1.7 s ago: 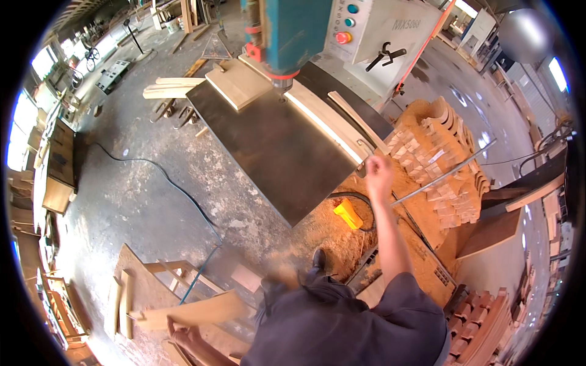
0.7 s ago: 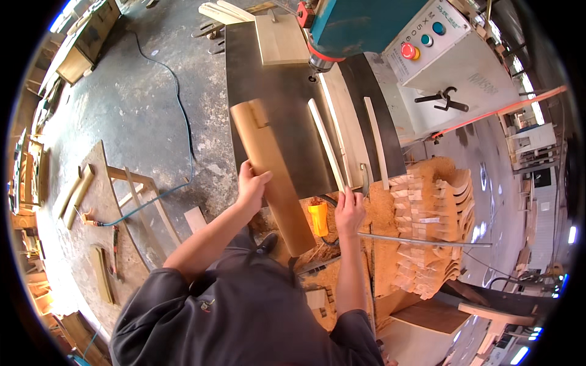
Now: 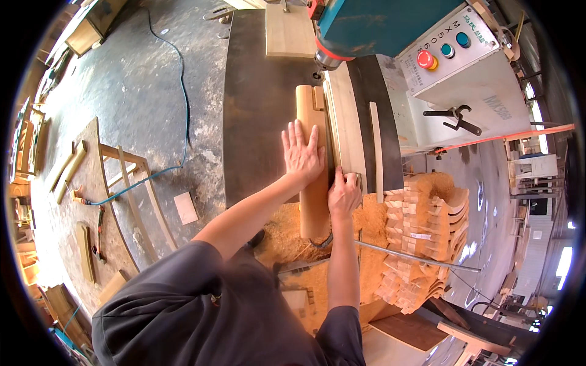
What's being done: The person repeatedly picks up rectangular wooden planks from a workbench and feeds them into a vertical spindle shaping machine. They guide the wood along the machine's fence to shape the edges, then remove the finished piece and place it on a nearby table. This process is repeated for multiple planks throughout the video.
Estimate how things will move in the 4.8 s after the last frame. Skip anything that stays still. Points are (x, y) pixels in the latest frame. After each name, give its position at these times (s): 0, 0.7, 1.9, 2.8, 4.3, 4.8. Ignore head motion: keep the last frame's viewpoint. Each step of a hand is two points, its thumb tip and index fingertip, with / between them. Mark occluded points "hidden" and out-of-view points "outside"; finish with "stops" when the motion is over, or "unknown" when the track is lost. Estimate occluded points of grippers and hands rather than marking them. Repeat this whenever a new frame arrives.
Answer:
notched wooden plank: (313, 160) (321, 151) (319, 138) (318, 135) (318, 128) (318, 125)
left hand: (320, 149)/(314, 126) (332, 139)/(319, 115) (332, 130)/(313, 106) (331, 128)/(313, 104) (331, 120)/(313, 96) (330, 117)/(313, 93)
right hand: (339, 181)/(339, 168) (313, 211)/(327, 192) (313, 200)/(327, 181) (313, 198)/(326, 179) (312, 187)/(326, 168) (312, 183)/(326, 165)

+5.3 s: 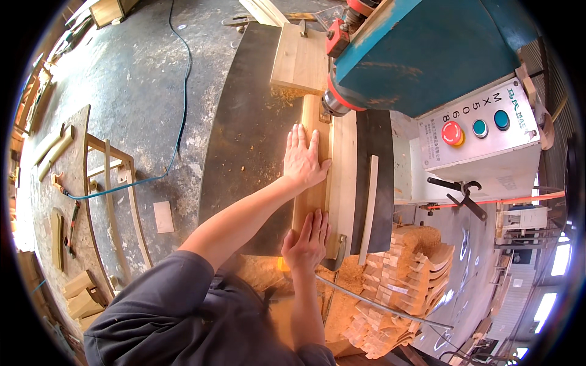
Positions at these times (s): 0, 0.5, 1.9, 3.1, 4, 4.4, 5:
notched wooden plank: (312, 169) (313, 167) (312, 184) (296, 216) (287, 222) (302, 223) (305, 208)
thin wooden spacer strip: (371, 210) (371, 210) (371, 210) (355, 218) (322, 215) (323, 212) (329, 196)
right hand: (294, 231)/(312, 213) (295, 228)/(313, 210) (292, 245)/(310, 228) (348, 270)/(351, 268) (318, 266)/(326, 261) (317, 259)/(327, 255) (290, 266)/(306, 255)

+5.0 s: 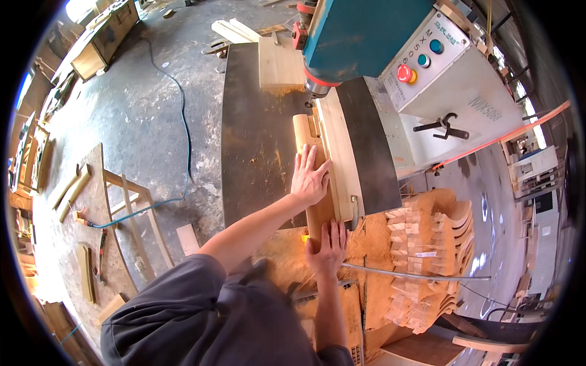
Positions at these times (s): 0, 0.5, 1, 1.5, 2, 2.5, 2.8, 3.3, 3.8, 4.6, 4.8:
notched wooden plank: (315, 183) (316, 173) (316, 169) (316, 175) (314, 173) (314, 176) (322, 175) (301, 174) (306, 170) (315, 163) (314, 161)
left hand: (327, 177)/(329, 161) (330, 170)/(322, 149) (328, 169)/(316, 145) (328, 169)/(314, 145) (326, 168)/(313, 144) (327, 166)/(313, 142) (335, 168)/(326, 144) (309, 158)/(302, 137) (307, 159)/(306, 140) (326, 162)/(322, 141) (325, 161)/(318, 139)
right hand: (314, 239)/(326, 225) (312, 229)/(326, 214) (311, 226)/(323, 211) (341, 221)/(337, 211) (341, 217)/(336, 209) (345, 229)/(339, 211) (348, 217)/(345, 209) (318, 204)/(321, 204) (296, 227)/(307, 202) (311, 220)/(320, 199) (310, 218)/(319, 197)

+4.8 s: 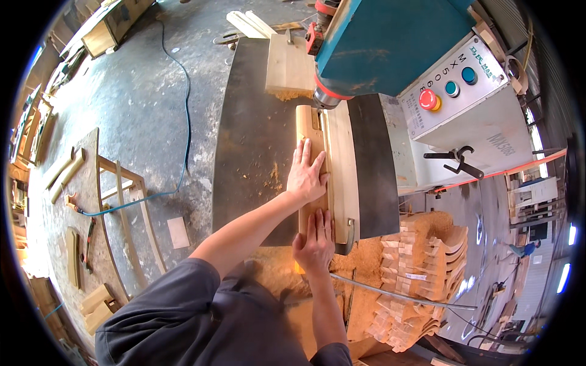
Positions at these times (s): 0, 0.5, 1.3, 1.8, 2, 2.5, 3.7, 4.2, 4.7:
notched wooden plank: (313, 175) (312, 166) (302, 163) (307, 210) (306, 218) (256, 237) (121, 241) (135, 246) (129, 268)
thin wooden spacer strip: (330, 171) (330, 171) hidden hidden hidden hidden (328, 199) (373, 187) hidden
left hand: (325, 175)/(320, 151) (324, 164)/(312, 139) (309, 154)/(303, 130) (312, 199)/(306, 174) (307, 210)/(304, 184) (262, 244)/(261, 237) (105, 231)/(117, 223) (139, 257)/(136, 229) (122, 258)/(124, 250)
right hand: (301, 235)/(313, 214) (301, 224)/(313, 203) (289, 216)/(304, 195) (293, 265)/(308, 246) (293, 273)/(307, 255) (264, 310)/(271, 289) (342, 258)/(350, 252) (384, 216)/(388, 211) (183, 285)/(170, 261)

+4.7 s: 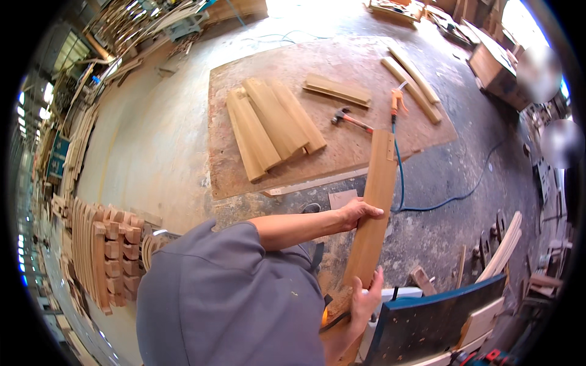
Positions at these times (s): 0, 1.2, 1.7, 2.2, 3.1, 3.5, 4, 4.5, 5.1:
notched wooden plank: (373, 218) (250, 128) (250, 128) (250, 128) hidden hidden hidden hidden hidden
plain curved wooden plank: (414, 74) (414, 74) (417, 72) (423, 87) (447, 181) (437, 284) (438, 295) (435, 291) (471, 272)
orange air blow gun with blue hose: (397, 102) (397, 102) (397, 102) (397, 102) (397, 102) (397, 102) (390, 103) (424, 109) (493, 242)
left hand: (380, 208)/(381, 202) (237, 129)/(224, 128) (280, 177)/(279, 170) (314, 159)/(314, 154) (426, 175)/(429, 186) (410, 259)/(412, 259) (383, 113)/(377, 111) (421, 112)/(417, 115) (481, 249)/(479, 246)
right hand: (357, 279)/(379, 268) (420, 149)/(430, 139) (417, 107)/(431, 103) (423, 128)/(423, 131) (389, 247)/(424, 247) (376, 299)/(393, 316) (385, 317)/(401, 331) (383, 303)/(396, 320) (419, 270)/(425, 293)

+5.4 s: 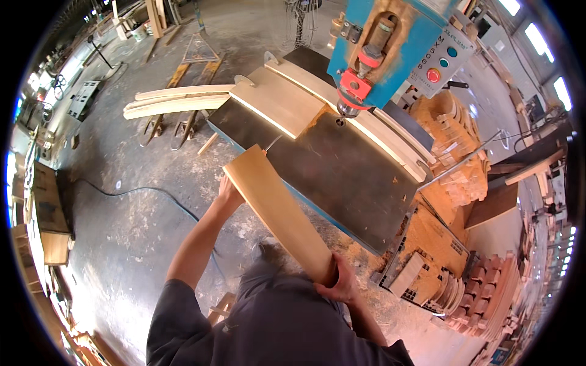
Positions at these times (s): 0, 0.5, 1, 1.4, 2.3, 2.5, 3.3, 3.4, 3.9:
plain curved wooden plank: (279, 213) (274, 204) (277, 207) (310, 188) (334, 198) (339, 199) (350, 170) (344, 169) (350, 167)
orange air blow gun with blue hose: (240, 174) (240, 151) (257, 203) (228, 231) outside outside hidden hidden hidden
left hand: (261, 180)/(259, 167) (265, 157)/(271, 141) (261, 207)/(256, 210) (225, 233)/(225, 227) outside outside (303, 164)/(307, 148) (301, 158)/(304, 143) (303, 145)/(303, 135)
right hand: (317, 284)/(330, 252) (289, 286)/(312, 256) (291, 284)/(318, 257) (335, 250)/(351, 225) (374, 234)/(378, 207) (381, 233)/(387, 207) (373, 215)/(385, 197) (374, 212)/(394, 196) (372, 202)/(393, 192)

